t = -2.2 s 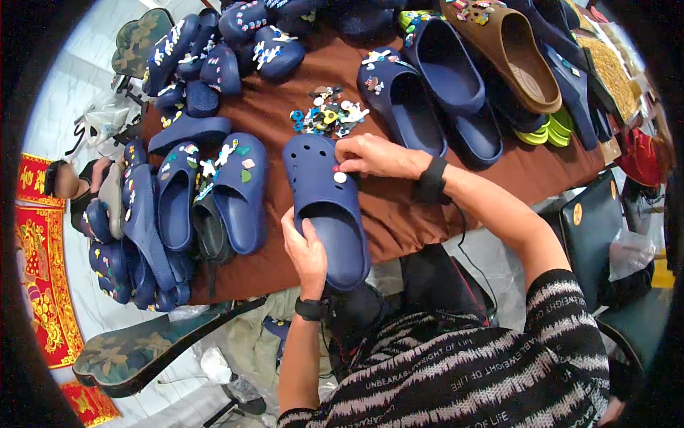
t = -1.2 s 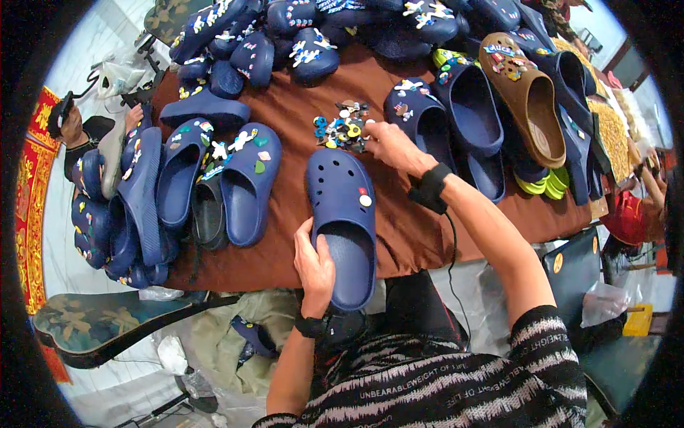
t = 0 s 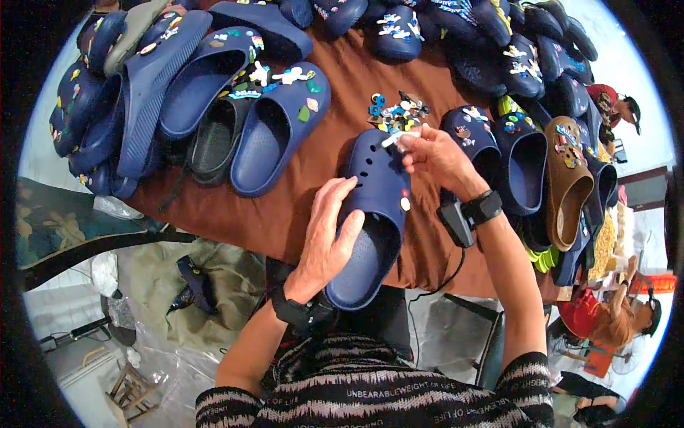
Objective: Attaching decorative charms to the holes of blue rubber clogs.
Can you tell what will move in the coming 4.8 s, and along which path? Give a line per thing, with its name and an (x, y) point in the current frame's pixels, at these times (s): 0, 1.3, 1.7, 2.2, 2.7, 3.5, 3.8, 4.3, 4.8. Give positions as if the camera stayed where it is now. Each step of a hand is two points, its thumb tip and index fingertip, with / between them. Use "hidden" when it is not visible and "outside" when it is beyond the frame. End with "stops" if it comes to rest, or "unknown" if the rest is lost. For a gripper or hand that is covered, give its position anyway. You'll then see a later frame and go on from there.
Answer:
large white and blue figure charm: (398, 138) (382, 151) (384, 151) (389, 153) (397, 152) stops
yellow charm: hidden hidden hidden hidden hidden (421, 121) (430, 138) (420, 173) (411, 170)
left hand: (355, 213)/(345, 177) (355, 216)/(358, 185) (353, 214)/(356, 186) stops
right hand: (402, 136)/(400, 141) (391, 147)/(405, 170) (391, 151)/(413, 176) (388, 147)/(406, 160) (444, 113)/(445, 126) (420, 118)/(412, 118) (433, 129)/(421, 134) (419, 166)/(415, 172) (407, 163)/(411, 173)

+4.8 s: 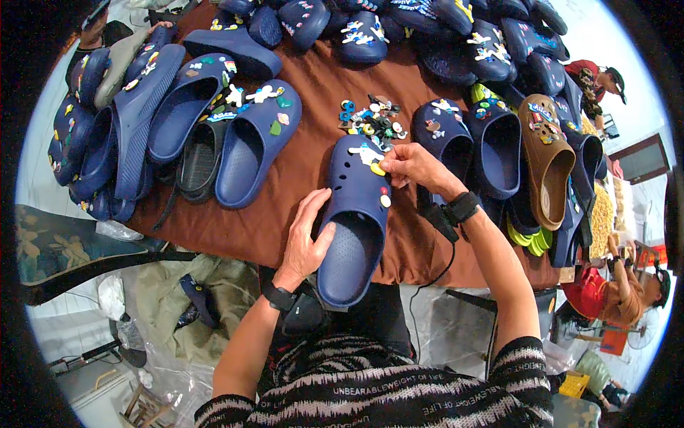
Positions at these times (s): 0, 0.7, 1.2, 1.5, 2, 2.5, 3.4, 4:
round white patterned charm: hidden hidden hidden (397, 118) (386, 123) (345, 163) (347, 162) (353, 161)
right hand: (379, 163)/(385, 172) (376, 169)/(385, 178) (404, 130)/(401, 126) (396, 128)/(399, 122) (387, 123)/(393, 120) (347, 163)/(351, 161) (345, 159)/(349, 149) (355, 165)/(355, 154)

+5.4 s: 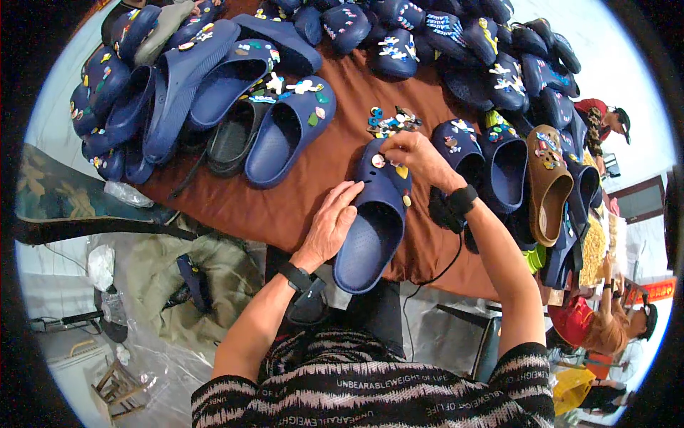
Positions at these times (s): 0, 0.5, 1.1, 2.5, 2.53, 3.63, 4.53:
right hand: (384, 156)/(383, 154) (376, 164)/(381, 164) (385, 165)/(385, 165) (410, 147)/(413, 139) (408, 144)/(412, 135) (397, 126)/(388, 115) (395, 163)/(394, 161)

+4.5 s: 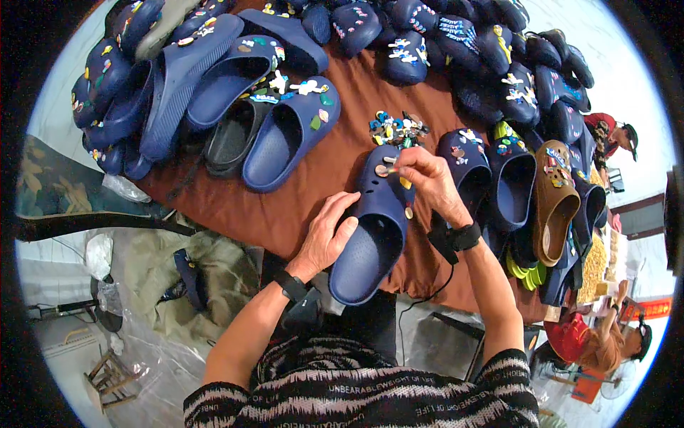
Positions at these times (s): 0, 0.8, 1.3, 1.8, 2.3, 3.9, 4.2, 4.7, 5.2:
grey charm with rainbow stripes: (391, 162) (382, 172) (364, 189) (366, 191) (363, 196) stops
round white charm: hidden hidden hidden hidden hidden (412, 122) (409, 127) (378, 177) (440, 111)
left hand: (356, 219)/(355, 195) (354, 218)/(355, 195) (356, 219)/(353, 194) (355, 216)/(352, 187) (345, 216)/(345, 187) (352, 216)/(352, 196) (352, 215)/(351, 195) (350, 214)/(346, 184) (346, 214)/(346, 190)
right hand: (399, 173)/(398, 171) (397, 177)/(389, 167) (385, 191)/(375, 185) (391, 196)/(369, 192) (423, 148)/(419, 145) (409, 123)/(413, 120) (409, 123)/(408, 127) (376, 174)/(379, 177) (440, 110)/(440, 116)

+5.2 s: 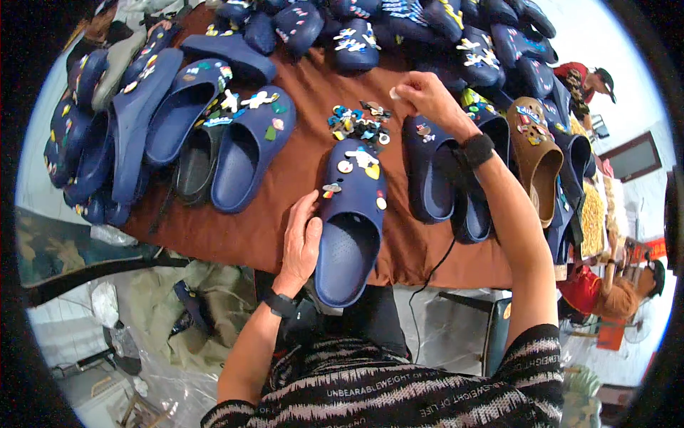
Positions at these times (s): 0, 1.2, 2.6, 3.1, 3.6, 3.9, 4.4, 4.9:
navy blue rubber clog: (351, 219) (340, 230) stops
small white charm: hidden (371, 146) (327, 193) stops
left hand: (317, 218)/(314, 194) (303, 236)/(299, 205) (315, 226)/(310, 197) (314, 224)/(309, 197) (299, 216)/(300, 193) stops
right hand: (394, 92)/(397, 97) (368, 153)/(367, 140) (337, 192)/(351, 185) (337, 194)/(344, 189) (376, 172)/(384, 179) (382, 212)/(386, 211) (366, 149)/(361, 146) (353, 146)/(355, 139)

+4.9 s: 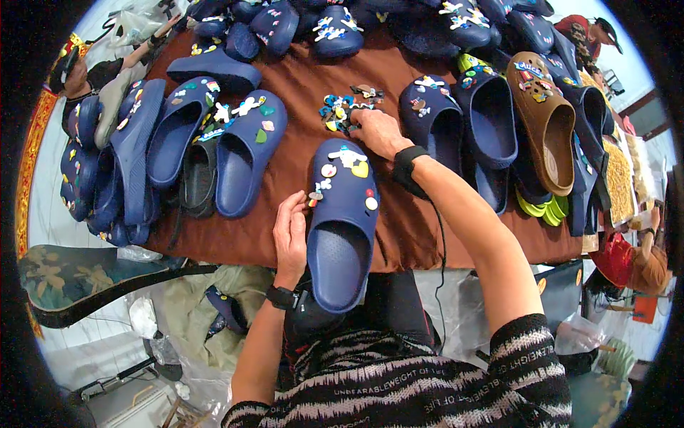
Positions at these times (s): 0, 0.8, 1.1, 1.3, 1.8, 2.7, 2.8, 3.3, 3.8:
teal and white charm: hidden (373, 127) (378, 137) (393, 175) (374, 218) (362, 215) (360, 216) (350, 217) (369, 208)
right hand: (353, 133)/(355, 126) (374, 127)/(374, 126) (381, 137)/(376, 135) (397, 172)/(392, 172) (378, 216)/(377, 218) (359, 215)/(375, 221) (357, 218)/(373, 224) (350, 221)/(364, 218) (361, 240)/(386, 215)

